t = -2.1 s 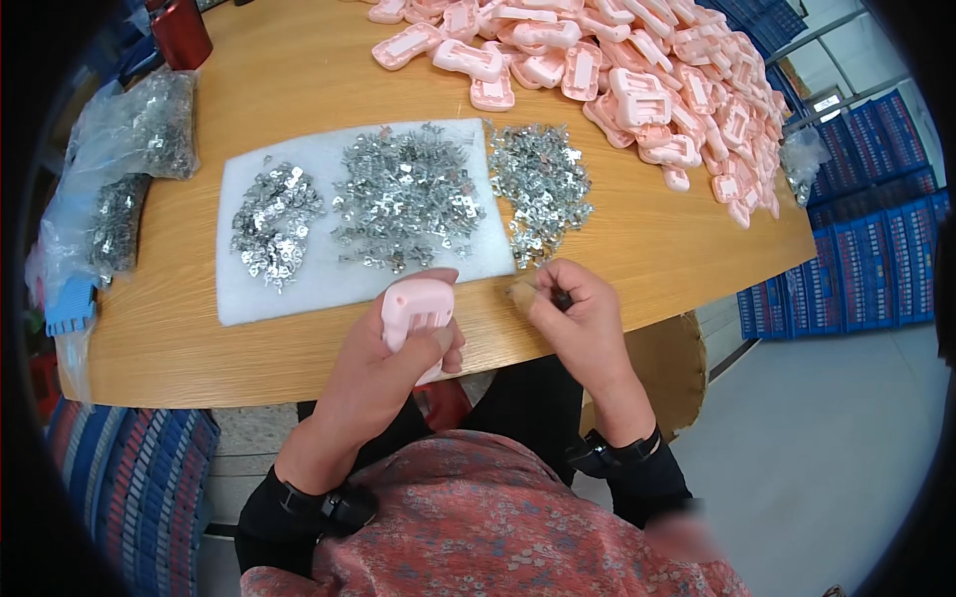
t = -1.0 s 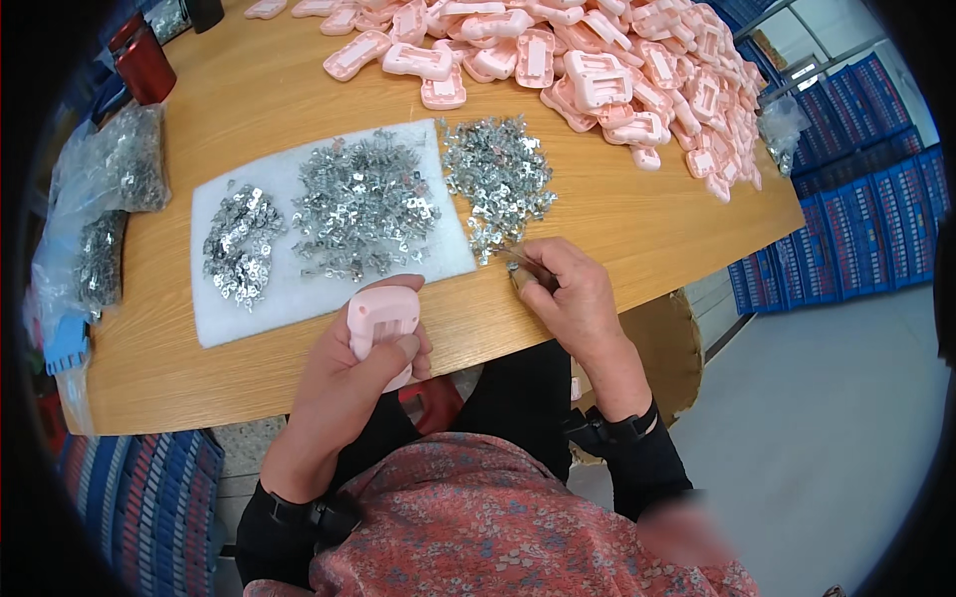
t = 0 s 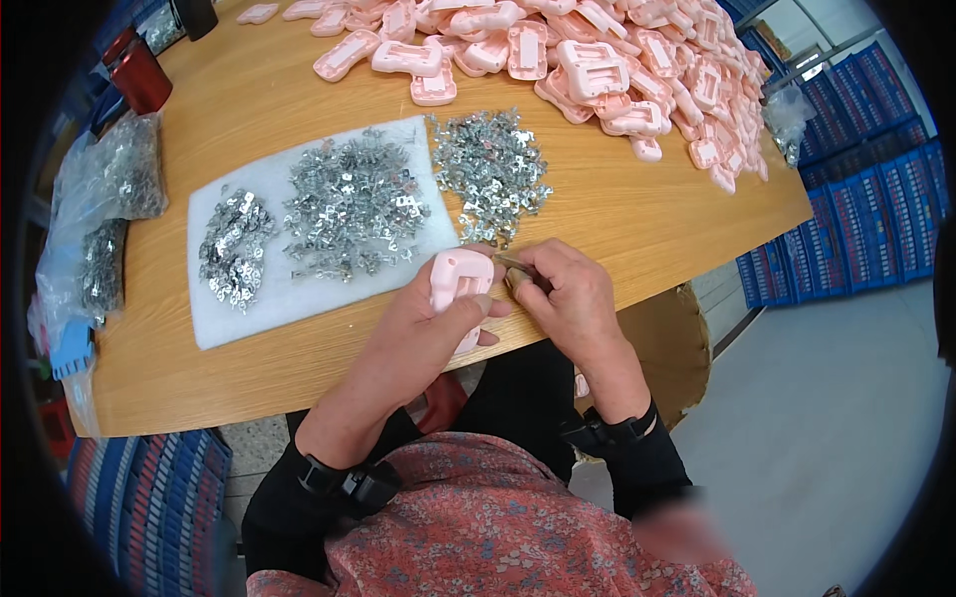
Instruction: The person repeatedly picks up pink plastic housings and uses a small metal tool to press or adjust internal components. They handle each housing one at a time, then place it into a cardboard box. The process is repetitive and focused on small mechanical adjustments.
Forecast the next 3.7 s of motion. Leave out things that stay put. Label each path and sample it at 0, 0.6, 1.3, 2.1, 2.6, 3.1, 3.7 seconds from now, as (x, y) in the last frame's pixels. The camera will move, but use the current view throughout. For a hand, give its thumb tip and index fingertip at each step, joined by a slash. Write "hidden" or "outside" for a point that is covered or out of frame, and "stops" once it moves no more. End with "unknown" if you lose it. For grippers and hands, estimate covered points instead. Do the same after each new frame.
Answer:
pink plastic housing: (462, 291) (447, 285) (437, 310) (421, 325) (429, 342) stops
small metal screwdriver tool: (518, 267) (560, 280) (525, 317) (517, 299) (457, 309) (446, 338) (478, 295)
small metal contact clip: hidden hidden (474, 330) (467, 305) (431, 311) hidden hidden
left hand: (480, 298)/(490, 260) (487, 308)/(473, 252) (459, 337)/(464, 282) (410, 289)/(449, 271) (396, 287)/(457, 291) stops
right hand: (523, 280)/(522, 262) (522, 293)/(536, 287) (496, 329)/(499, 321) (483, 319)/(477, 311) (461, 324)/(460, 305) (474, 339)/(456, 306) (457, 311)/(455, 293)

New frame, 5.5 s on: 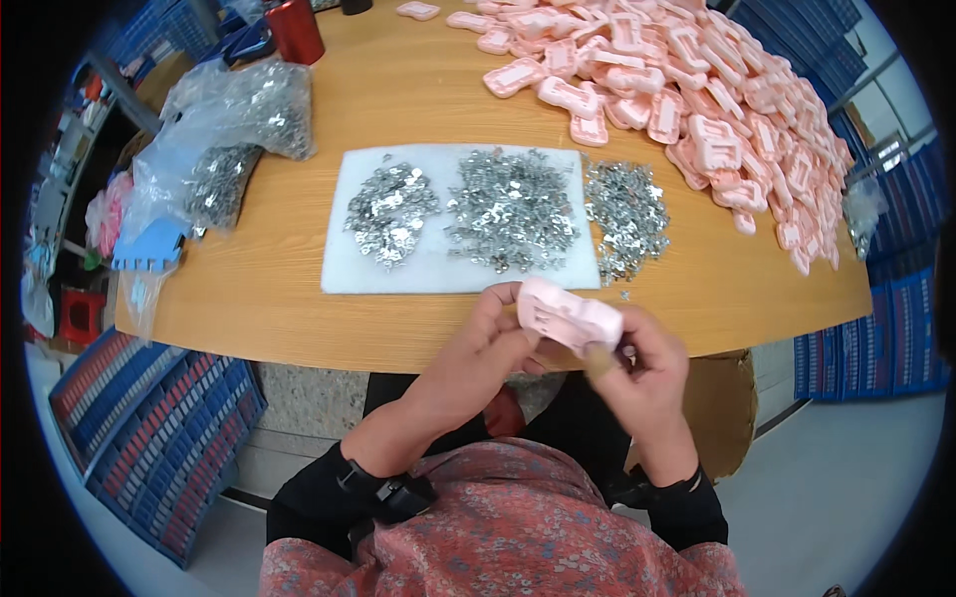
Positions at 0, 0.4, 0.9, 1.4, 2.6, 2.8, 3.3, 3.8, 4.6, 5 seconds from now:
pink plastic housing: (569, 318) (448, 358) (409, 359) (393, 327) (426, 313) (435, 325) (445, 328) stops
small metal screwdriver tool: (627, 354) (558, 297) (418, 260) (467, 246) (508, 282) (484, 290) (448, 298) (450, 301) (471, 300) (461, 330)
small metal contact clip: hidden hidden hidden (429, 263) (456, 285) (442, 295) hidden hidden hidden hidden
left hand: (531, 323)/(541, 290) (447, 327)/(492, 306) (414, 337)/(452, 320) (403, 307)/(422, 276) (386, 257)/(450, 255) (399, 269)/(462, 266) (412, 273)/(476, 288) (420, 269)/(481, 292) (418, 270)/(483, 288) (419, 270)/(484, 285)
right hand: (575, 360)/(589, 329) (514, 304)/(512, 276) (433, 267)/(426, 253) (452, 268)/(448, 253) (473, 289)/(473, 275) (467, 307)/(461, 283) (467, 310)/(461, 293) (462, 309)/(461, 294) (480, 312)/(474, 291) (481, 335)/(463, 300)

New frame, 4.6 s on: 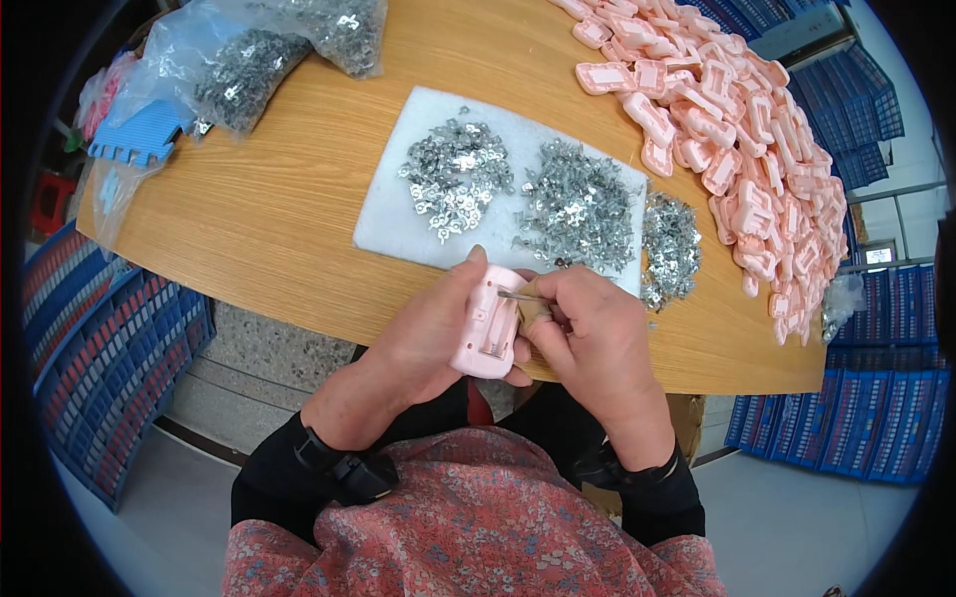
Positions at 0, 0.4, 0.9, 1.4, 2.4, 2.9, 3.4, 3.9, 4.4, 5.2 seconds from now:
pink plastic housing: (490, 321) (490, 320) (493, 320) (515, 351) (494, 388) (407, 311) (381, 269) (413, 282) (461, 266) (401, 260)
small metal screwdriver tool: (532, 300) (514, 330) (549, 339) (599, 296) (589, 344) (549, 249) (566, 245) (501, 236) (571, 254) (544, 238)
left hand: (474, 250)/(535, 287) (473, 250)/(536, 283) (469, 250)/(532, 274) (510, 305)/(524, 275) (518, 355)/(546, 360) (382, 274)/(408, 238) (363, 242)/(391, 226) (398, 256)/(443, 227) (500, 258)/(495, 228) (440, 239)/(425, 212)
right hand: (537, 315)/(540, 292) (532, 339)/(528, 300) (554, 341)/(552, 299) (550, 316)/(541, 310) (548, 361)/(548, 347) (545, 259)/(549, 238) (554, 252)/(557, 235) (527, 251)/(525, 231) (543, 271)/(542, 250) (544, 257)/(541, 236)

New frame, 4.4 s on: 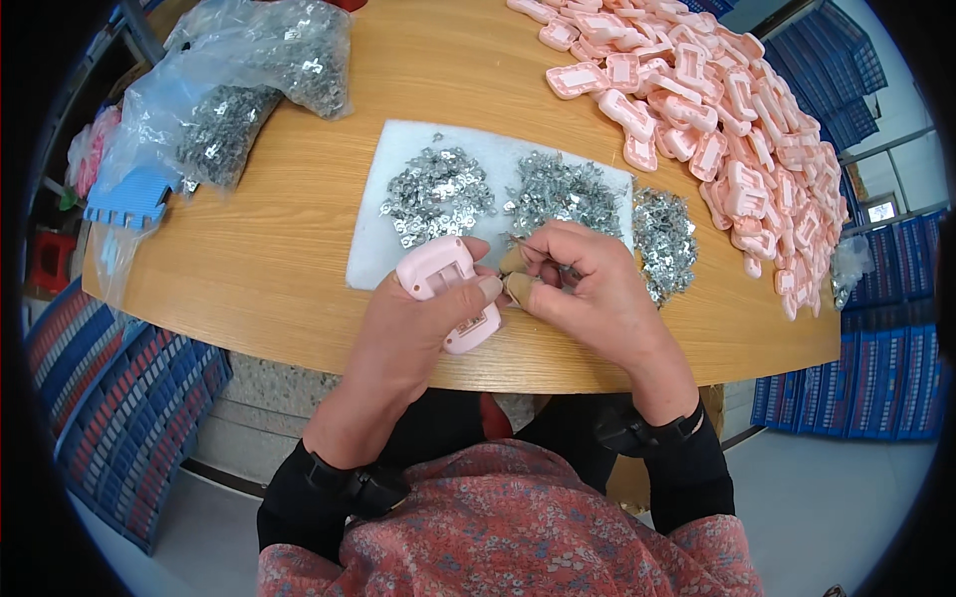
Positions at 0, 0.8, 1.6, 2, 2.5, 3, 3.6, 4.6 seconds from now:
pink plastic housing: (450, 294) (392, 296) (420, 304) (444, 316) (473, 350) (480, 353) (482, 350) (520, 369)
small metal screwdriver tool: (556, 269) (529, 255) (497, 345) (570, 313) (547, 313) (503, 332) (509, 365) (591, 300)
small metal contact clip: hidden hidden (470, 282) (505, 313) (491, 320) (481, 323) hidden hidden
left hand: (485, 283)/(479, 251) (425, 272)/(410, 245) (452, 285)/(448, 254) (489, 314)/(487, 280) (438, 271)/(510, 306) (456, 274)/(516, 313) (460, 270)/(517, 292) (508, 344)/(524, 303)
right hand: (530, 289)/(528, 268) (531, 273)/(526, 253) (509, 323)/(501, 309) (529, 325)/(535, 308) (522, 335)/(512, 305) (515, 338)/(506, 317) (526, 360)/(501, 326) (541, 323)/(535, 320)

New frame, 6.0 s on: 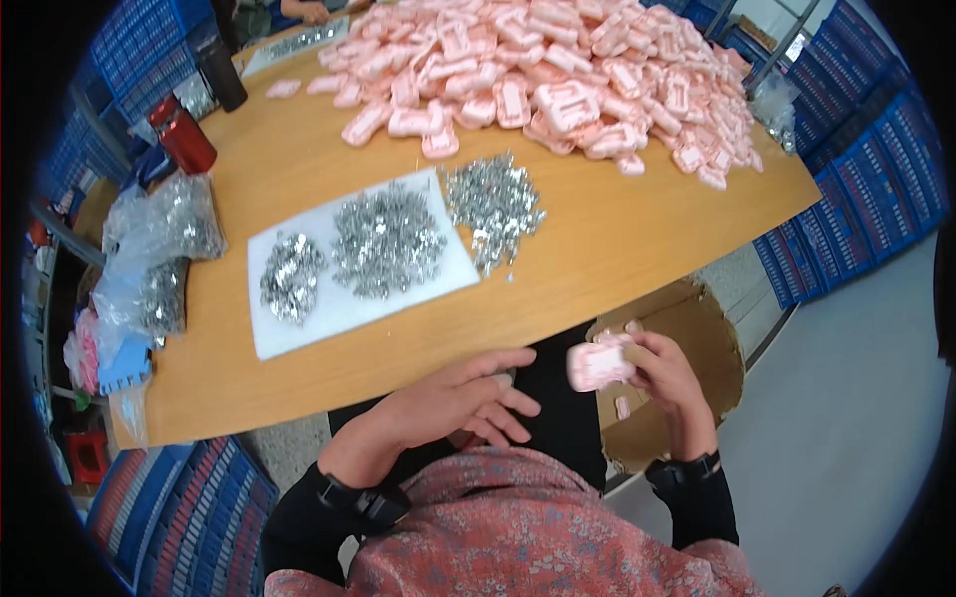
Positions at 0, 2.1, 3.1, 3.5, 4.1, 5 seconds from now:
pink plastic housing: (439, 140) (487, 256) (413, 348) (412, 344) (414, 340) (430, 356)
small metal screwdriver tool: hidden (522, 319) (526, 277) (525, 285) (482, 324) (462, 318)
small metal contact clip: hidden hidden (506, 282) (481, 296) (436, 321) (423, 324)
left hand: (508, 379)/(527, 363) (420, 256)/(448, 228) (368, 295)/(423, 289) (373, 296)/(426, 284) (429, 334)/(430, 292) (386, 302)/(440, 302)
right hand: (626, 349)/(613, 345) (502, 290)/(495, 284) (518, 282)/(512, 269) (497, 296)/(501, 285) (457, 330)/(450, 313) (445, 329)/(436, 312)

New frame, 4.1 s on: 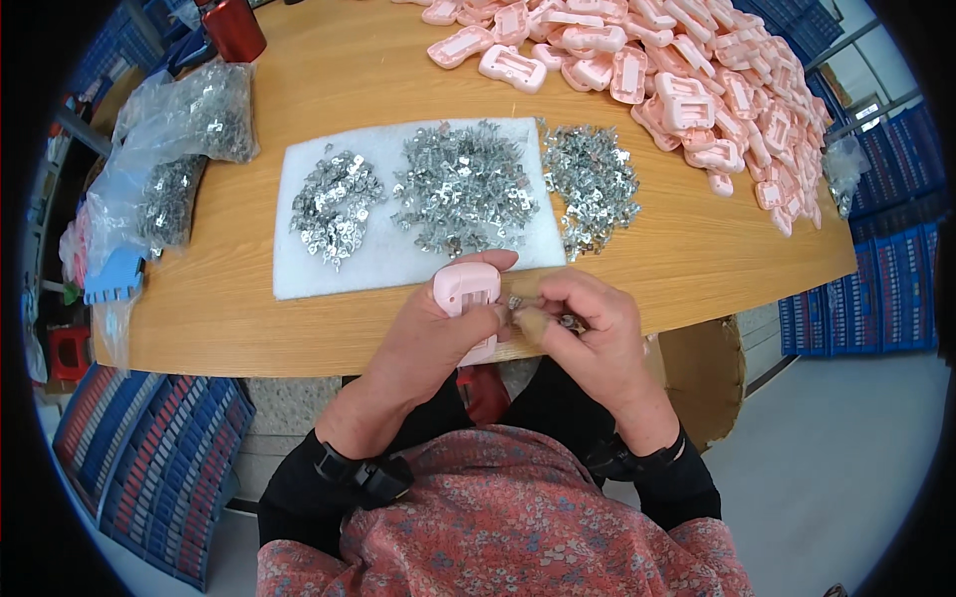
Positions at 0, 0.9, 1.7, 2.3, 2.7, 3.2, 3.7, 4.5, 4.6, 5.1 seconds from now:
pink plastic housing: (468, 309) (477, 329) (475, 328) (491, 345) (494, 360) (436, 329) (458, 362) (373, 341) (373, 347) (376, 352)
small metal screwdriver tool: (568, 319) (548, 308) (498, 333) (554, 286) (548, 298) (537, 309) (551, 305) (444, 212) (414, 212) (368, 239)
left hand: (503, 315)/(509, 263) (455, 263)/(517, 278) (458, 263)/(511, 283) (468, 282)/(509, 285) (486, 332)/(504, 299) (427, 291)/(480, 294) (450, 324)/(480, 314) (378, 320)/(410, 286) (383, 332)/(415, 298) (389, 343)/(422, 308)
right hand: (536, 319)/(534, 298) (523, 315)/(519, 293) (516, 322)/(500, 302) (506, 309)/(492, 293) (506, 318)/(499, 309) (495, 317)/(491, 288) (506, 312)/(501, 293) (436, 226)/(428, 204) (410, 221)/(401, 203) (383, 244)/(376, 230)

